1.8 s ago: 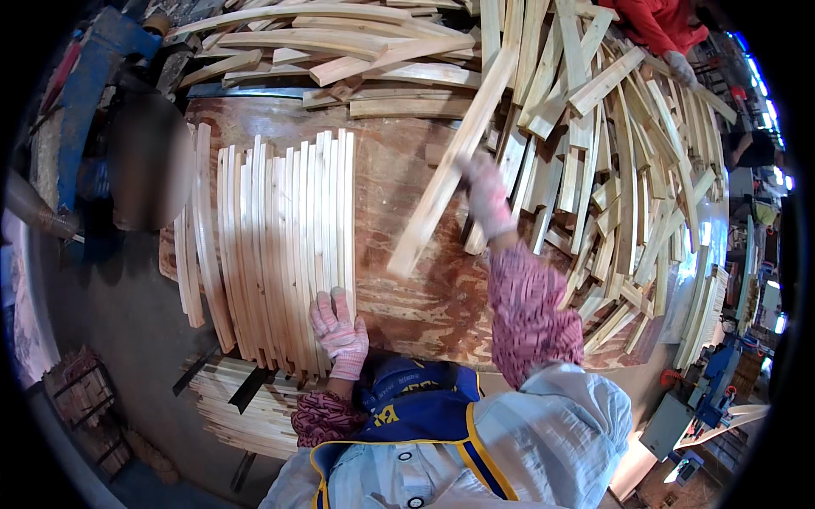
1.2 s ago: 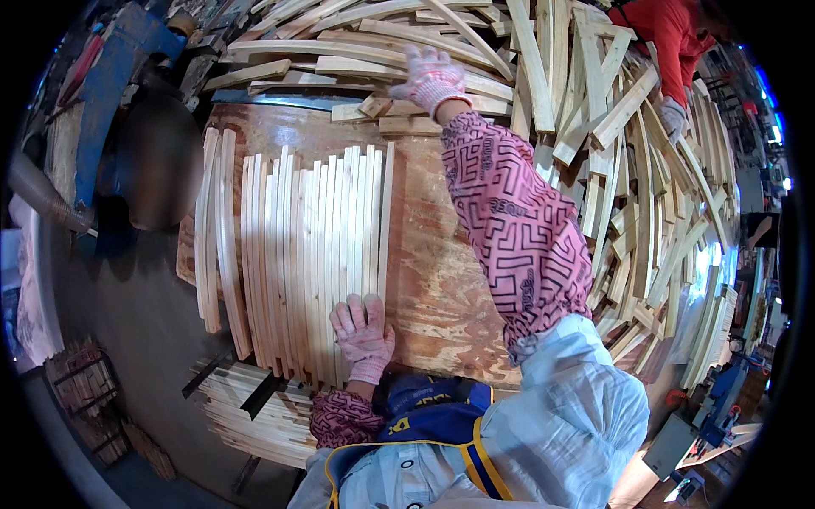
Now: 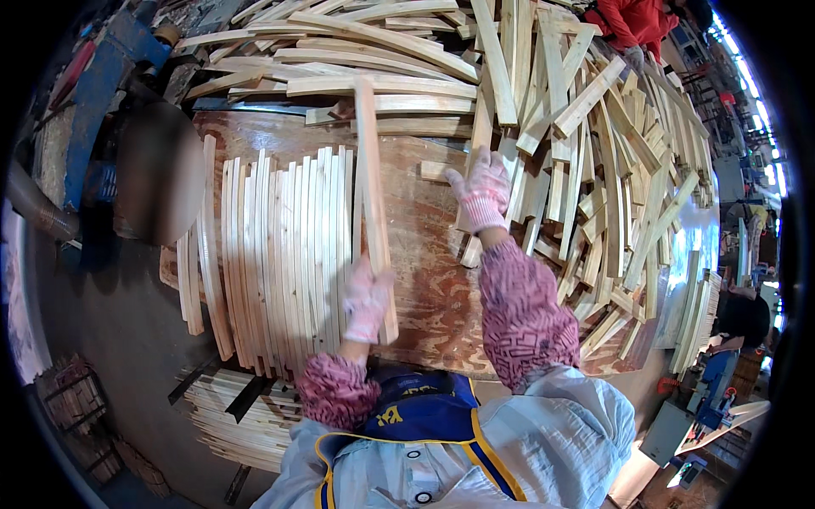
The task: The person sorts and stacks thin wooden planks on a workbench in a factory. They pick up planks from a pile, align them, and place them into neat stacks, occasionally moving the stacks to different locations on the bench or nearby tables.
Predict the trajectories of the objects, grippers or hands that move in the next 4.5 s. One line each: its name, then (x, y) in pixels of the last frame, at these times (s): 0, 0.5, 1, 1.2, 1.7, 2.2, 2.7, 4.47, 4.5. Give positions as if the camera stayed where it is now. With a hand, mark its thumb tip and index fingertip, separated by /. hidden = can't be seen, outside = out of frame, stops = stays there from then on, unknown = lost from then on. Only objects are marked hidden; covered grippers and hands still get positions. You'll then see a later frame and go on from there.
pale wooden plank: (373, 204) (364, 232) (364, 232) hidden hidden hidden hidden hidden hidden
pale wooden plank: (481, 134) (442, 216) (370, 233) (371, 230) (371, 230) hidden hidden hidden hidden
pale wooden plank: (493, 57) (493, 57) (477, 73) (437, 160) (385, 226) (378, 225) hidden hidden hidden
pale wooden plank: hidden hidden (503, 49) (503, 49) (503, 49) (441, 200) (398, 221) hidden hidden
pale wooden plank: (588, 98) (588, 98) (588, 98) (588, 98) (588, 98) (588, 98) (550, 151) hidden hidden
pale wooden plank: hidden hidden hidden hidden hidden hidden hidden (444, 250) (426, 250)
small bunch of curved planks: (204, 255) (204, 255) (204, 255) (204, 255) (204, 255) (204, 255) (204, 255) (213, 225) (214, 224)
left hand: (385, 272)/(368, 252) (429, 273)/(422, 261) (396, 288)/(367, 259) (423, 234)/(416, 217) (386, 313)/(368, 285) (422, 283)/(417, 257) (478, 247)/(463, 213) (231, 285)/(217, 256) (231, 284)/(216, 257)
right hand: (452, 177)/(478, 156) (442, 244)/(443, 236) (463, 148)/(466, 142) (424, 261)/(424, 265) (460, 101)/(475, 98) (534, 155)/(555, 144) (512, 234)/(500, 228) (432, 333)/(436, 325) (423, 334)/(428, 326)

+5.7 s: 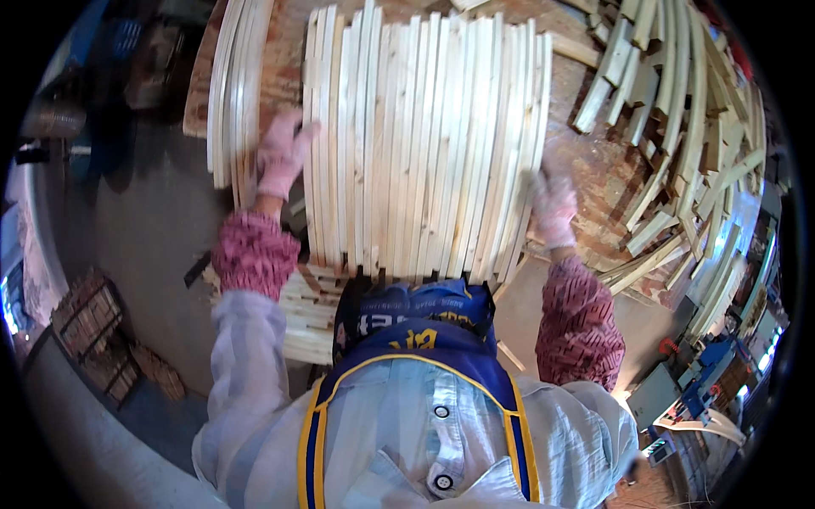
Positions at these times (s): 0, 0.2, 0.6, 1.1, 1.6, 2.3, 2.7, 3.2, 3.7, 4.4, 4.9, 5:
large row of wooden planks: (420, 146) (416, 150) (414, 152) (434, 101) outside (434, 164) (428, 166) (413, 172) (420, 158) (429, 141) (418, 147) (434, 162)
left hand: (314, 126)/(300, 112) (309, 98)/(291, 88) (325, 122)/(323, 106) (296, 102)/(290, 69) outside (309, 122)/(305, 93) (320, 146)/(313, 117) (342, 197)/(324, 145) (325, 204)/(318, 162) (337, 208)/(325, 172) (332, 189)/(299, 168) (344, 193)/(305, 167)
right hand: (528, 174)/(541, 168) (538, 122)/(555, 111) (525, 158)/(524, 146) (579, 151)/(572, 127) (729, 138)/(732, 113) (544, 168)/(549, 144) (556, 172)/(568, 152) (449, 170)/(497, 124) (387, 150)/(411, 110) (577, 270)/(600, 270) (512, 275)/(513, 272) (466, 282)/(464, 281)

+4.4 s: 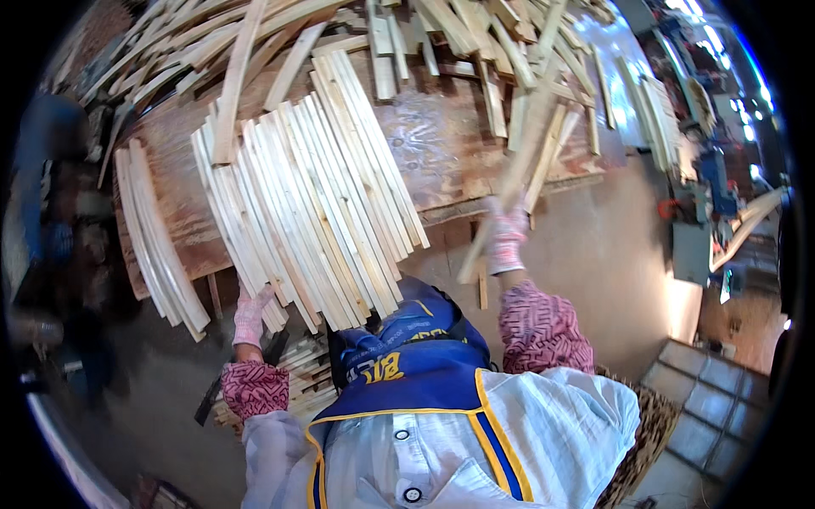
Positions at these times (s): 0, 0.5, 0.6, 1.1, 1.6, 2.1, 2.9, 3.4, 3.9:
pale wooden plank: hidden hidden (350, 200) (352, 215) (244, 247) (136, 254) (137, 232) (127, 230) (124, 243)
left hand: (267, 291)/(248, 272) (255, 278)/(226, 277) (263, 275)/(228, 271) (382, 244)/(362, 230) (267, 294)/(260, 279) (151, 287)/(139, 284) (157, 256)/(136, 250) (136, 266)/(137, 262) (148, 255)/(140, 245)
right hand: (480, 203)/(503, 188) (433, 252)/(437, 251) (399, 284)/(405, 289) (408, 284)/(402, 282) (400, 224)/(396, 223) (406, 219)/(404, 217) (392, 226)/(390, 223) (392, 222)/(390, 220) (442, 171)/(450, 170)

